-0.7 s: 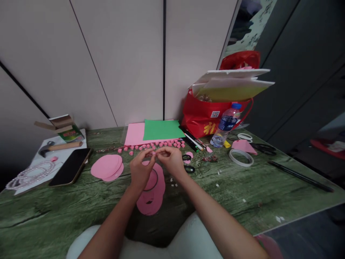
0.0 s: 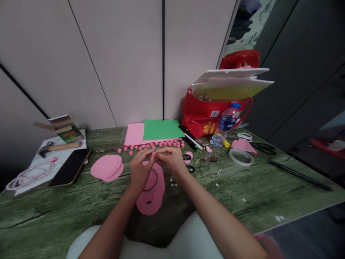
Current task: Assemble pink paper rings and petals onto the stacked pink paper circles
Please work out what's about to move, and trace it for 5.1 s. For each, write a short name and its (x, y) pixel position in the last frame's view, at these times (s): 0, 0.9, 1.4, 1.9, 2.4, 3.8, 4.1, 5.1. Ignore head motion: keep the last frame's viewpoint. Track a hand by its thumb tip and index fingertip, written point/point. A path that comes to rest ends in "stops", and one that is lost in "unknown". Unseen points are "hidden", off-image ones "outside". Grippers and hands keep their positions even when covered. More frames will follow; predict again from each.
small rolled pink paper rose: (154, 153) (153, 152) (153, 154) (139, 149) (140, 148) (128, 146) (122, 147) (127, 146)
thin white tape roll: (149, 179) (149, 179) (149, 179) (145, 179) (144, 162) (140, 157) (135, 155) (139, 156)
small black-handled scissors: (187, 165) (187, 165) (187, 165) (187, 165) (187, 165) (181, 157) (162, 154) (154, 163)
left hand: (154, 155)/(155, 152) (155, 155)/(152, 147) (153, 156)/(154, 150) (141, 151)/(142, 146) (141, 150)/(141, 144) (130, 147)/(127, 143) (124, 147)/(121, 142) (129, 148)/(126, 143)
right hand: (155, 154)/(156, 153) (155, 154)/(156, 152) (154, 155)/(154, 155) (157, 187)/(152, 185) (152, 162)/(152, 162) (186, 161)/(179, 154) (165, 161)/(160, 144) (149, 172)/(146, 162)

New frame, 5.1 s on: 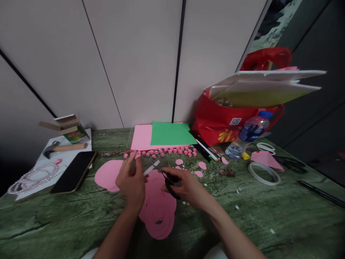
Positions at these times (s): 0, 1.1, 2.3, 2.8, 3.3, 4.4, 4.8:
small rolled pink paper rose: (137, 155) (138, 154) (162, 171) (163, 169) (164, 170) (168, 172) (168, 172)
thin white tape roll: (150, 169) (152, 168) (157, 190) stops
small black-handled scissors: (170, 181) (171, 181) (190, 170) hidden hidden (200, 170) (200, 170)
left hand: (139, 158)/(136, 151) (140, 157)/(135, 149) (162, 171)/(166, 167) (162, 170)/(166, 165) (161, 171)/(167, 167) (167, 173)/(171, 170) (169, 173)/(171, 170)
right hand: (161, 189)/(157, 174) (161, 190)/(157, 180) (190, 168)/(187, 167) unknown

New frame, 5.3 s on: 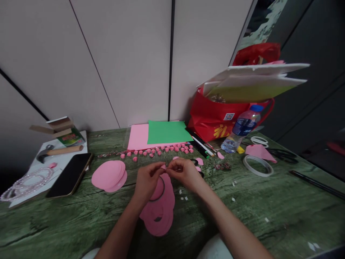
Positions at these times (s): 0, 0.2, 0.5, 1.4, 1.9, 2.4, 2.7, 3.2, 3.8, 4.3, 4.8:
small rolled pink paper rose: (164, 168) (165, 168) (167, 168) (168, 168) (165, 166) (160, 162) (161, 163) (164, 167) (165, 168) (165, 168) (164, 161)
left hand: (164, 169)/(166, 164) (164, 169)/(168, 164) (165, 170)/(172, 165) (165, 170)/(170, 164) (167, 168)/(168, 163) (160, 163)/(159, 157) (161, 164)/(161, 160) (165, 168)/(165, 164) (167, 170)/(168, 167) stops
right hand: (167, 170)/(168, 172) (168, 169)/(168, 173) (170, 169)/(167, 171) (169, 169)/(166, 171) (169, 168)/(167, 171) (174, 161)/(175, 170) (170, 168)/(170, 163) (170, 168)/(165, 167) (168, 167)/(166, 168) (169, 169)/(164, 168) (167, 172)/(162, 169)

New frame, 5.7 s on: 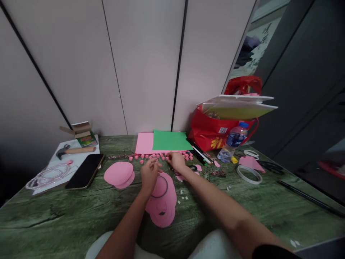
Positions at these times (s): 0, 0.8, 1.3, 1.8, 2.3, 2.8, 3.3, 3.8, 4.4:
pink paper spiral: (162, 213) (162, 213) (162, 213) (162, 213) (163, 213) (167, 182) (162, 187) (168, 194) (167, 198)
white plush toy: (199, 250) outside outside outside hidden hidden hidden hidden hidden
left hand: (159, 162)/(159, 158) (169, 162)/(169, 151) (165, 186)/(169, 187) (162, 170)/(167, 166) (154, 175)/(157, 168) (161, 174)/(165, 176) (159, 176)/(157, 174) (161, 179)/(162, 181) (165, 183)/(167, 183)
right hand: (167, 159)/(168, 158) outside outside outside (167, 210)/(170, 198) (168, 188)/(173, 185) (169, 180)/(169, 180) (169, 181)/(168, 179) (168, 182)/(168, 181)

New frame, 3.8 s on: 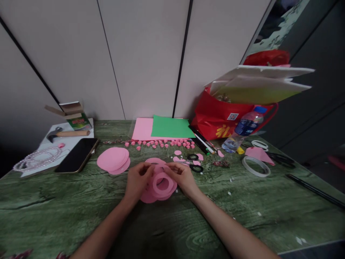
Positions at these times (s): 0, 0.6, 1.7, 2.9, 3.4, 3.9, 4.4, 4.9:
left hand: (156, 167)/(157, 169) (160, 172)/(162, 172) (160, 172)/(161, 172) (162, 171)/(162, 173) (163, 171)/(162, 172) (163, 171)/(163, 170) (164, 172)/(164, 173) (165, 173)/(165, 175)

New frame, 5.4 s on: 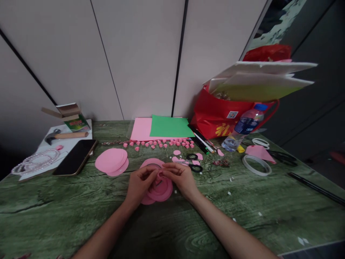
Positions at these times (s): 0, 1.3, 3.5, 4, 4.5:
pink paper spiral: (160, 187) (162, 190) (148, 179) (149, 179) (154, 190)
left hand: (159, 171)/(159, 174) (164, 176)/(163, 187) (143, 163)/(142, 166) (143, 162)/(142, 166) (151, 164)/(151, 172)
right hand: (163, 173)/(163, 166) (160, 184)/(164, 168) unknown

